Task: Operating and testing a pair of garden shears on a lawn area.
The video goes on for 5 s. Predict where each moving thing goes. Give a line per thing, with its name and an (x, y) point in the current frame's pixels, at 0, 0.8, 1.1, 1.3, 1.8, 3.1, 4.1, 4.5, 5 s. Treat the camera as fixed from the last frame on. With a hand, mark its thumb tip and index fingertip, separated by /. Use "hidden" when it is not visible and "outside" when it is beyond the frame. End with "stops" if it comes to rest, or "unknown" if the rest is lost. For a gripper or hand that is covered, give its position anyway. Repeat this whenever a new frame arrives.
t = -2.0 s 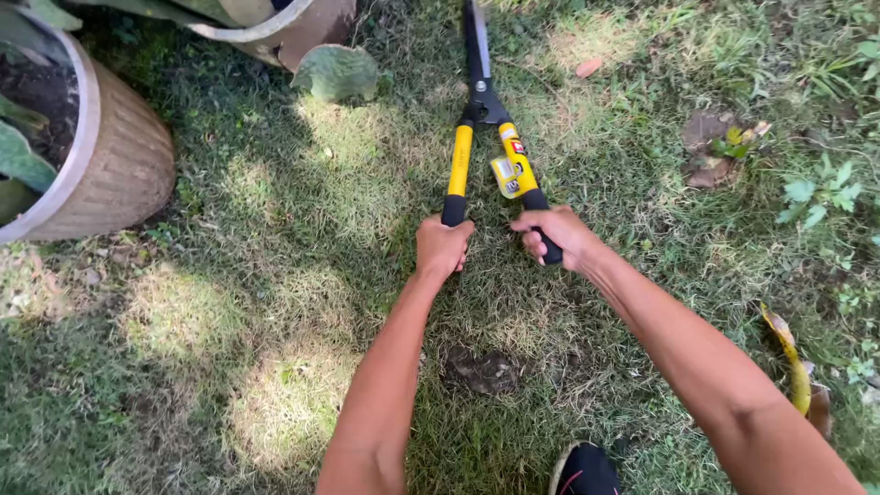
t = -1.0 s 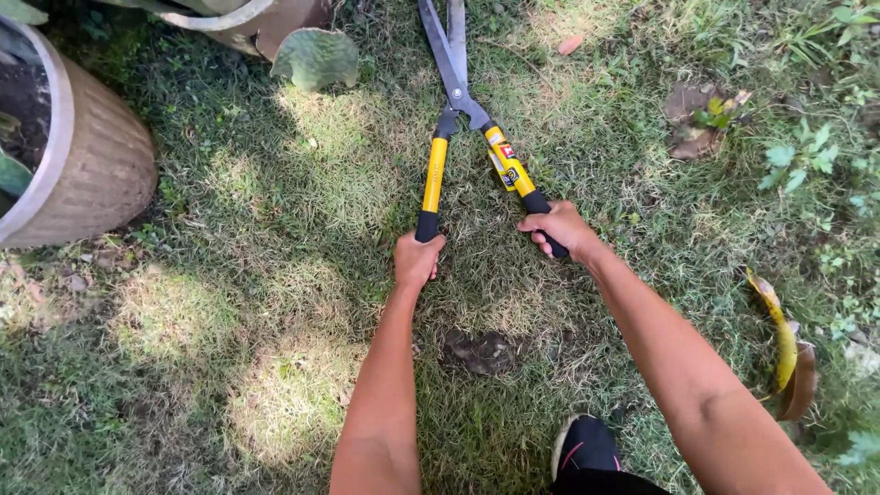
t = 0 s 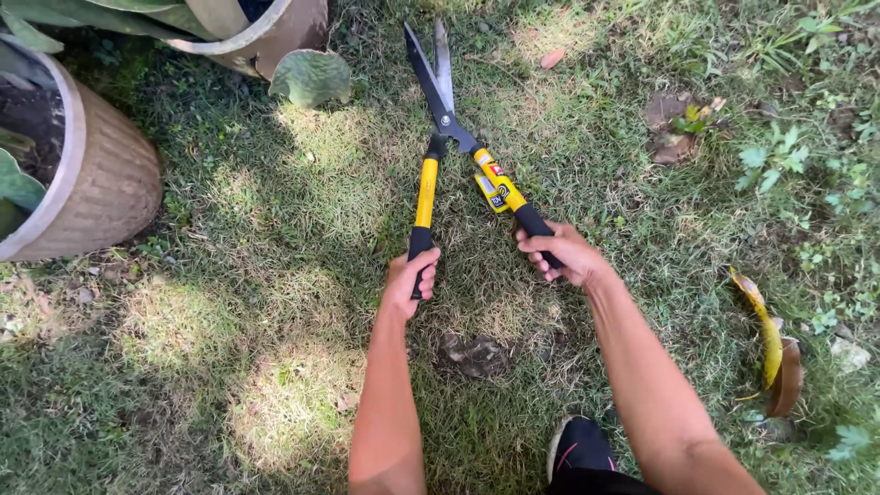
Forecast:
yellow-handled garden shears: (450, 138) (446, 134) (443, 140) (456, 135) (476, 152) stops
left hand: (438, 252)/(432, 260) (446, 250)/(440, 257) (455, 258)/(453, 263) (447, 270)/(442, 274) (432, 277)/(425, 284) (446, 289)/(440, 293) (463, 282)/(455, 291) (463, 286)/(457, 292) (458, 280)/(451, 286)
right hand: (520, 248)/(520, 240) (520, 238)/(523, 231) (508, 257)/(510, 248) (532, 266)/(534, 259) (563, 272)/(561, 263) (567, 277)/(567, 269) (552, 264)/(552, 253) (560, 271)/(556, 256) (554, 266)/(550, 252)

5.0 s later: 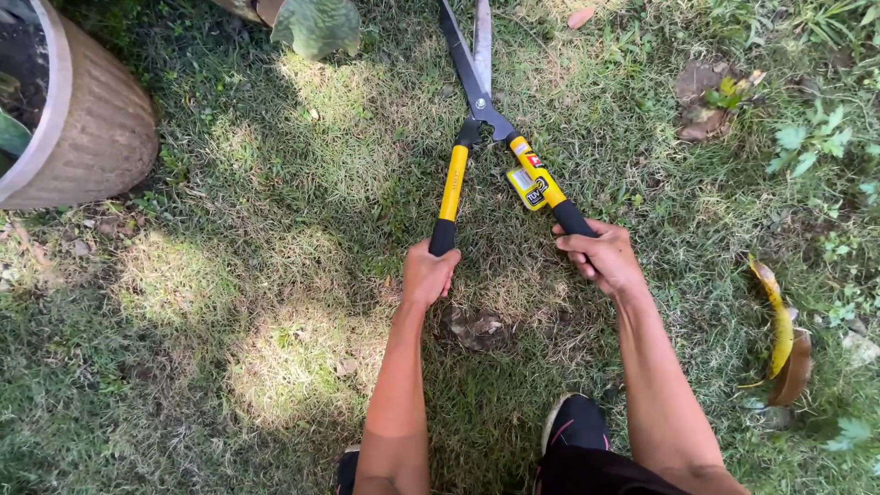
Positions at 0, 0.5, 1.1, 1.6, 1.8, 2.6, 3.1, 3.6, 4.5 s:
yellow-handled garden shears: (484, 125) (481, 125) (480, 119) (484, 116) (484, 130) (492, 127) (483, 92) (487, 97) (481, 70)
left hand: (459, 254)/(451, 259) (451, 259)/(445, 263) (452, 245)/(444, 253) (470, 245)/(463, 253) (460, 250)/(453, 258) (444, 245)/(432, 253) (445, 211)/(437, 216) (463, 220)/(455, 229) (444, 190)/(436, 198)
right hand: (560, 243)/(557, 229) (566, 251)/(562, 234) (558, 240)/(553, 227) (548, 248)/(544, 235) (559, 249)/(554, 236) (589, 236)/(582, 220) (562, 206)/(557, 192) (562, 213)/(557, 202) (570, 177)/(566, 165)

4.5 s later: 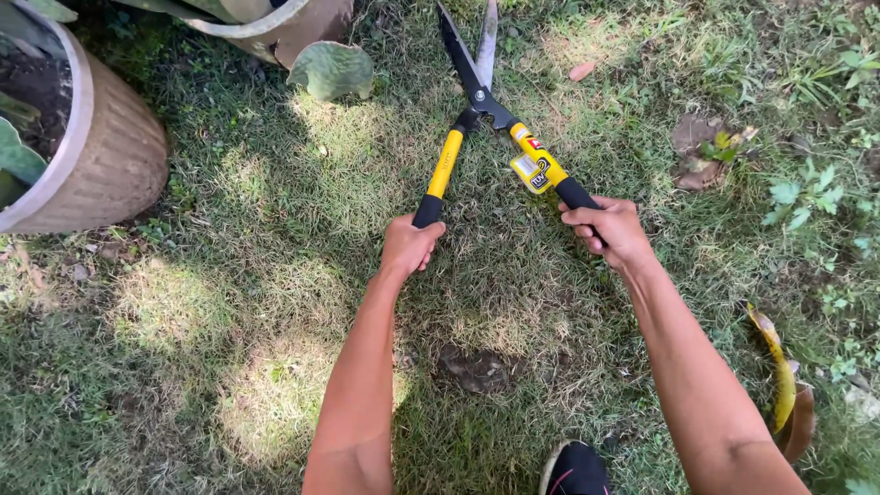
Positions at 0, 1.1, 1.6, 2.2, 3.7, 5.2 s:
yellow-handled garden shears: (483, 115) (491, 128) (478, 146) (477, 151) (483, 170) (442, 151)
left hand: (443, 227)/(435, 234) (453, 241)/(446, 246) (448, 265)/(437, 278) (450, 270)/(445, 277) (471, 295)/(465, 304) (448, 271)/(444, 278)
right hand: (567, 219)/(564, 207) (567, 237)/(563, 224) (552, 261)/(550, 249) (543, 271)/(548, 266) (544, 290)/(553, 285) (498, 262)/(506, 261)

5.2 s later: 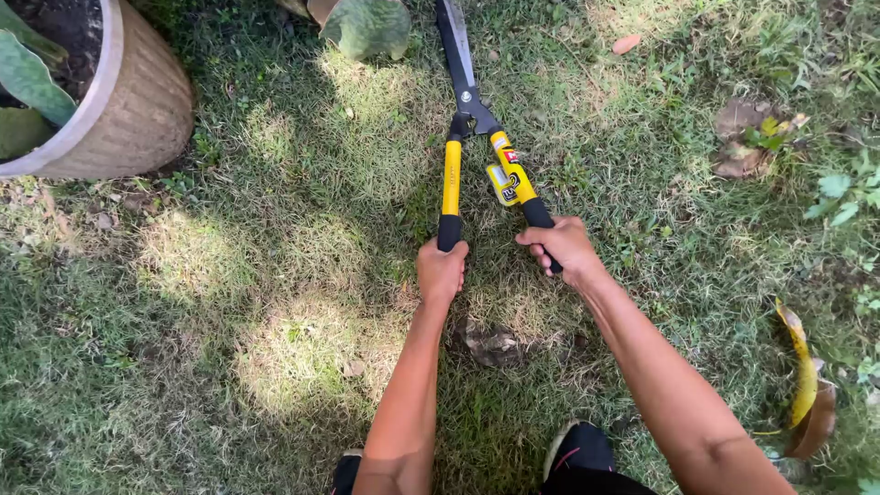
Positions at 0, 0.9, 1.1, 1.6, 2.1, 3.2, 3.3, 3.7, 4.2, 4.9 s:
yellow-handled garden shears: (470, 120) (458, 148) (444, 145) (446, 118) (477, 88) (458, 29) (461, 45) (468, 73) (476, 77) (474, 104)
left hand: (466, 245)/(463, 252) (432, 284)/(425, 293) (427, 277)/(421, 288) (455, 249)/(450, 260) (443, 224)/(436, 231) (451, 146)/(446, 157) (452, 154)/(448, 171) (428, 202)/(419, 210) (446, 200)/(437, 210) (451, 233)/(443, 243)
right hand: (519, 239)/(527, 239) (547, 269)/(555, 261) (531, 260)/(539, 256) (502, 253)/(509, 250) (553, 211)/(562, 206) (510, 135)/(522, 134) (511, 150)/(517, 146) (554, 185)/(563, 179) (549, 185)/(556, 181) (543, 228)/(554, 225)

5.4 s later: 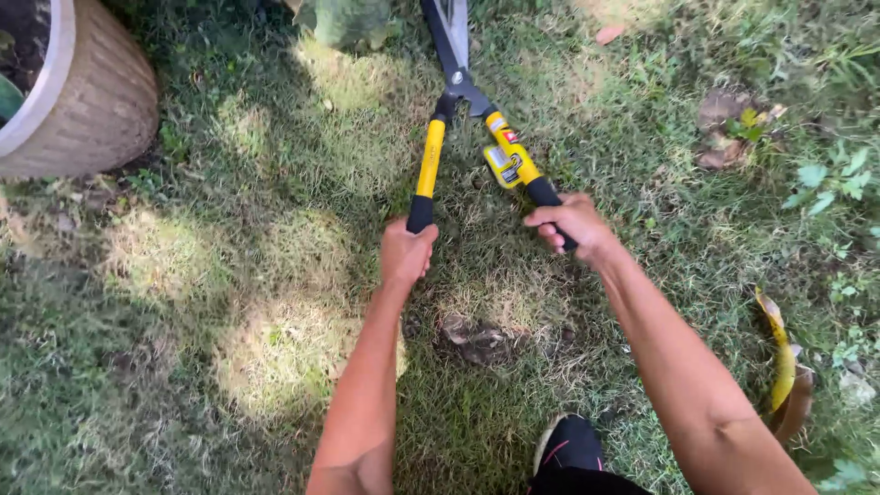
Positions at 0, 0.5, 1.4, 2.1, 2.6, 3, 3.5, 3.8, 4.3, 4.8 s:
yellow-handled garden shears: (461, 99) (491, 80) (513, 46) (513, 60) (521, 75) (541, 58) (544, 93) (485, 88) (451, 109) (448, 117)
left hand: (440, 228)/(432, 237) (456, 218)/(450, 224) (484, 167)/(476, 177) (480, 178)/(474, 188) (453, 192)/(442, 200) (473, 172)/(464, 177) (475, 212)/(469, 208) (440, 219)/(432, 227) (447, 229)/(443, 238) (442, 229)/(435, 235)
right hand: (529, 221)/(534, 213) (548, 216)/(557, 216) (564, 169)/(568, 166) (571, 178)/(577, 180) (597, 203)/(608, 202) (600, 183)/(603, 181) (586, 226)/(593, 221) (549, 218)/(558, 217) (498, 229)/(508, 226) (486, 228)/(497, 228)

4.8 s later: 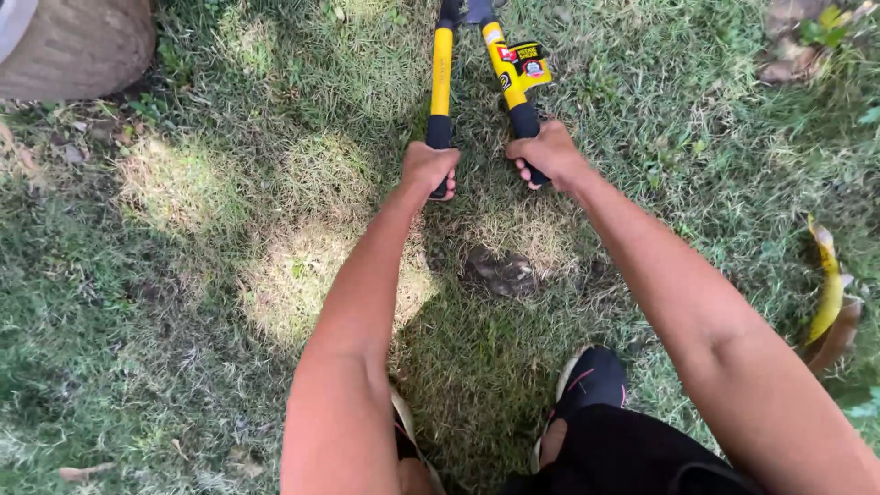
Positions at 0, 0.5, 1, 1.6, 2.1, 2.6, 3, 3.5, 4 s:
yellow-handled garden shears: (467, 19) (457, 65) (447, 17) (442, 33) (441, 41) (444, 64) (446, 65) (444, 88) (453, 89)
left hand: (459, 154)/(451, 161) (431, 146)/(412, 141) (432, 191)/(426, 184) (430, 184)/(418, 192) (409, 178)/(392, 195) (413, 209)/(400, 218) (424, 207)/(412, 221) (401, 241)/(393, 245) (403, 236)/(396, 240)
right hand: (506, 151)/(518, 151) (481, 145)/(494, 143) (477, 171)/(491, 168) (473, 167)/(494, 174) (492, 178)/(500, 179) (495, 207)/(506, 205) (483, 208)/(494, 209) (505, 238)/(521, 242) (517, 235)/(531, 230)

